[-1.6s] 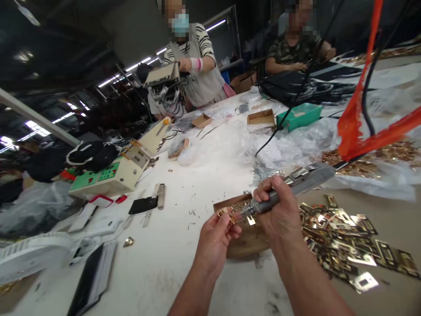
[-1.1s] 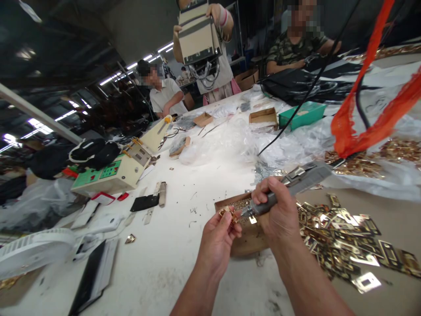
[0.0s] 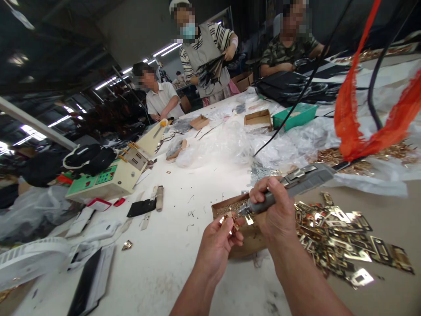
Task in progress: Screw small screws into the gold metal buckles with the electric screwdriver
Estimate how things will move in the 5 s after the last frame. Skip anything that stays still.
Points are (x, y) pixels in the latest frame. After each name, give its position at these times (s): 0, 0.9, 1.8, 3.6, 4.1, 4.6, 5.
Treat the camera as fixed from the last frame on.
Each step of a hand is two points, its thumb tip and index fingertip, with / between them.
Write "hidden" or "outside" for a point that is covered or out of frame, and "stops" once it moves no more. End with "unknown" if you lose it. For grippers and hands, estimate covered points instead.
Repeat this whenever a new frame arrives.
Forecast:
grey electric screwdriver: (291, 188) (297, 189) (290, 184) (276, 186) (273, 185) (272, 189) (284, 186)
gold metal buckle: (228, 223) (230, 224) (224, 215) hidden hidden (225, 217) (229, 219)
left hand: (233, 216)/(238, 216) (234, 218)/(238, 217) (241, 215)/(234, 208) unknown
right hand: (271, 179)/(270, 190) (273, 179)/(274, 192) (279, 169)/(274, 180) (271, 170)/(269, 179) (270, 170)/(267, 178) (272, 171)/(268, 179) (272, 174)/(270, 184)

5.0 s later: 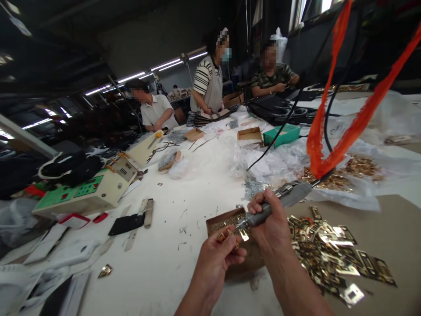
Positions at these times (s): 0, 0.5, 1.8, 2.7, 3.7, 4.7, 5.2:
grey electric screwdriver: (280, 202) (283, 202) (278, 204) (277, 202) (273, 196) (274, 204) (270, 204)
gold metal buckle: (227, 236) (228, 235) (222, 231) (220, 232) (305, 221) (226, 248) (227, 246)
left hand: (237, 234)/(234, 228) (238, 236)/(235, 230) (229, 230)/(226, 225) (230, 230)/(225, 224) (333, 226)/(313, 214) (230, 245)/(231, 237) (232, 241)/(237, 232)
right hand: (269, 190)/(267, 199) (267, 193)/(268, 204) (262, 195)/(264, 205) (258, 194)/(260, 206) (265, 180)/(261, 193) (260, 195)/(259, 204) (254, 198)/(254, 209)

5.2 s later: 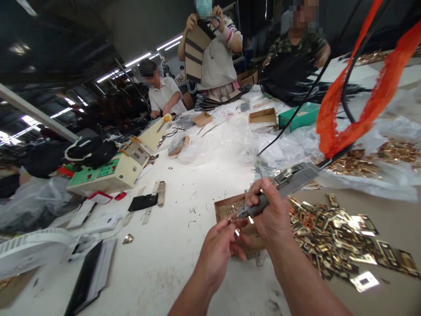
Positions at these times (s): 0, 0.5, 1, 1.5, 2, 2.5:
grey electric screwdriver: (282, 187) (282, 188) (285, 188) (287, 188) (288, 187) (290, 189)

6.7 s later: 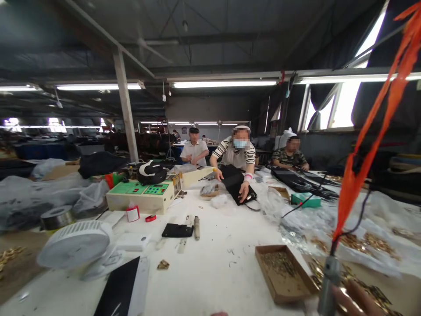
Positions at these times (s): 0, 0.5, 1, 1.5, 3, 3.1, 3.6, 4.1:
black handbag panel with handles: (237, 183) (237, 183) (237, 183) (237, 183) (237, 183) (237, 183) (236, 192) (241, 191)

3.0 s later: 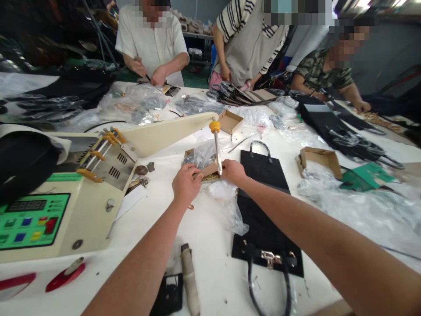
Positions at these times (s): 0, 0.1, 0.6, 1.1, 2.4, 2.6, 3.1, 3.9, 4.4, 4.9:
black handbag panel with handles: (264, 211) (264, 211) (280, 210) (303, 229) hidden outside hidden outside outside outside
left hand: (201, 174)/(202, 174) (202, 175)/(203, 174) (234, 228)/(225, 217) (259, 240)/(245, 230) unknown

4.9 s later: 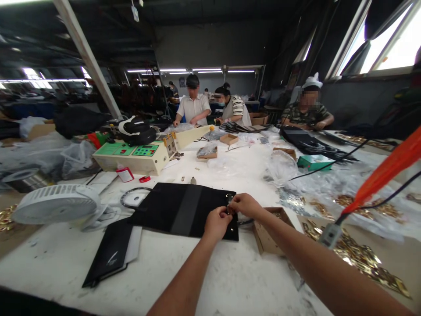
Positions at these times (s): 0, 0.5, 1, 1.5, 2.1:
left hand: (232, 216)/(232, 212) (229, 258)/(240, 260) (237, 283)/(240, 267) (239, 287)/(240, 263) (240, 286)/(240, 263)
right hand: (232, 205)/(233, 209) (242, 241)/(243, 247) (244, 269)/(243, 272) (240, 268)/(237, 270) (240, 269)/(240, 272)

